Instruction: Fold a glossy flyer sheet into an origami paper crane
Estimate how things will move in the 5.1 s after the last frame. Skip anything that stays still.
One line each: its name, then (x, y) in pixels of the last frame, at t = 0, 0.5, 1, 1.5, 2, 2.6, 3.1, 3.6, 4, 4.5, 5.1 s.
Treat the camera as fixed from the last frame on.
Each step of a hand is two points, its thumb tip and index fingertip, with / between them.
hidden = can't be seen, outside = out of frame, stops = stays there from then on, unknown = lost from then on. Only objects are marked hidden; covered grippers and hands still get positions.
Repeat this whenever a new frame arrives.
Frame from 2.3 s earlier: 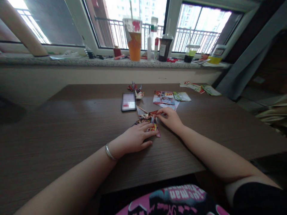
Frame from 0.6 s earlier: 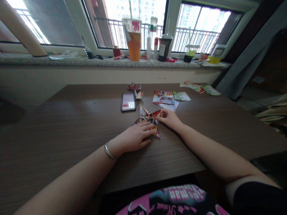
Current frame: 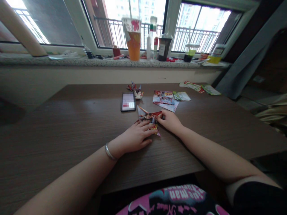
left hand: (151, 140)/(159, 132) (150, 136)/(156, 129) (151, 135)/(150, 112) (150, 136)/(149, 109) (148, 129)/(145, 105) (150, 126)/(149, 119) (150, 124)/(149, 123) (146, 122)/(145, 120) (146, 123)/(146, 123) stops
right hand: (157, 117)/(158, 119) (156, 118)/(158, 118) (155, 119)/(156, 119) (155, 122)/(155, 121) (155, 120)/(155, 117) (152, 122)/(151, 121) (152, 123)/(151, 123) (153, 122)/(152, 122) (154, 121)/(154, 120) (152, 123)/(152, 124) (153, 122)/(153, 123)

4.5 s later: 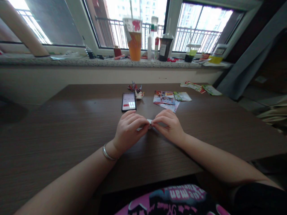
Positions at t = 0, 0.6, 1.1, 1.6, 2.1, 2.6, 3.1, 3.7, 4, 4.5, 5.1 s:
folded glossy flyer sheet: (149, 122) (150, 121) (149, 121) (150, 120) (150, 119) (149, 119) (149, 118) (149, 119) (149, 118) (147, 115) (151, 112)
left hand: (149, 125)/(148, 125) (149, 124)/(148, 125) (148, 124)/(148, 127) (149, 124)/(149, 125) (149, 124)/(149, 126) (147, 125)/(148, 127) (147, 125)/(148, 127) (149, 125)/(148, 128) (147, 124)/(147, 127) (144, 121)/(144, 123) (144, 120)/(144, 116)
right hand: (153, 124)/(152, 125) (154, 123)/(154, 124) (153, 124)/(153, 125) (154, 124)/(153, 125) (155, 124)/(154, 125) (156, 123)/(155, 124) (155, 123)/(155, 124) (155, 124)/(154, 125) (157, 122)/(157, 124) (155, 116)/(155, 123) (155, 116)/(155, 118)

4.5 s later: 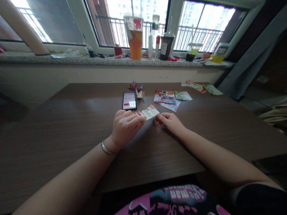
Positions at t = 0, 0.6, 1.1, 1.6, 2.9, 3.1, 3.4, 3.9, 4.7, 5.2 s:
left hand: (145, 120)/(144, 121) (145, 119)/(144, 114) (144, 116)/(142, 113) (145, 117)/(145, 115) (151, 121)/(149, 117) (152, 122)/(149, 118) (152, 122)/(150, 118) (150, 119)/(150, 120) (147, 116)/(145, 113) (149, 118)/(146, 116)
right hand: (156, 115)/(156, 121) (156, 115)/(155, 116) (154, 118)/(153, 118) (156, 115)/(159, 118) (149, 121)/(154, 118) (149, 121)/(154, 118) (148, 122)/(153, 117) (148, 122)/(152, 118) (150, 121)/(154, 122) (152, 118)/(153, 115)

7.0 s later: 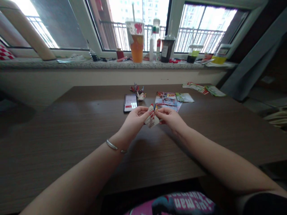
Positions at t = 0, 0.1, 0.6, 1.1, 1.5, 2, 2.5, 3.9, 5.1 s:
folded glossy flyer sheet: (152, 116) (153, 116) (153, 114) (153, 117) (154, 118) (154, 118) (153, 122) (155, 126) (155, 120)
left hand: (155, 110)/(151, 111) (156, 109)/(152, 110) (154, 112)/(151, 113) (154, 113)/(153, 113) (156, 113)/(154, 114) (155, 114)/(154, 115) (155, 117)/(155, 118) (156, 117)/(155, 119) (156, 117)/(155, 111)
right hand: (154, 112)/(155, 114) (154, 111)/(155, 113) (155, 112)/(156, 113) (155, 114)/(156, 114) (155, 114)/(157, 115) (156, 114)/(157, 116) (155, 118)/(157, 117) (155, 119)/(157, 119) (156, 114)/(158, 112)

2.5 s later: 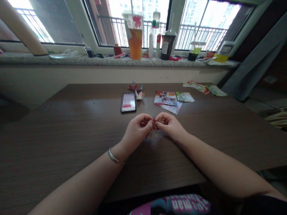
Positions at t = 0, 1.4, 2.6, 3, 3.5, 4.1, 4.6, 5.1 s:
folded glossy flyer sheet: (152, 128) (153, 132) (154, 125) (152, 123) (152, 120) (151, 114) stops
left hand: (154, 122)/(153, 123) (155, 122)/(153, 124) (155, 121)/(154, 114) (153, 119)/(151, 114) (156, 122)/(149, 115) (151, 118)/(146, 111) (153, 120)/(152, 118) (153, 120)/(152, 124)
right hand: (153, 124)/(156, 122) (154, 124)/(156, 124) (155, 118)/(156, 115) (152, 121)/(154, 120) (154, 117)/(157, 116) (154, 116)/(155, 119) (152, 120)/(152, 120) (151, 124)/(150, 123)

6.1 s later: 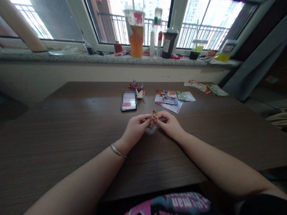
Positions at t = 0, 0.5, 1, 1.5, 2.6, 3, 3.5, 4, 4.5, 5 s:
left hand: (154, 120)/(156, 117) (155, 120)/(153, 114) (151, 124)/(153, 112) (152, 129)/(156, 127) (153, 136)/(157, 127) (153, 136)/(157, 127) (153, 135)/(157, 128) (152, 134)/(154, 126) (152, 129)/(153, 130) (149, 126)/(149, 125)
right hand: (153, 120)/(155, 121) (152, 121)/(157, 119) (153, 120)/(157, 120) (155, 118)/(155, 117) (156, 123)/(151, 120) (156, 123)/(152, 116) (155, 119)/(153, 113) (160, 116)/(155, 112) (157, 121)/(157, 119) (156, 127)/(155, 124)

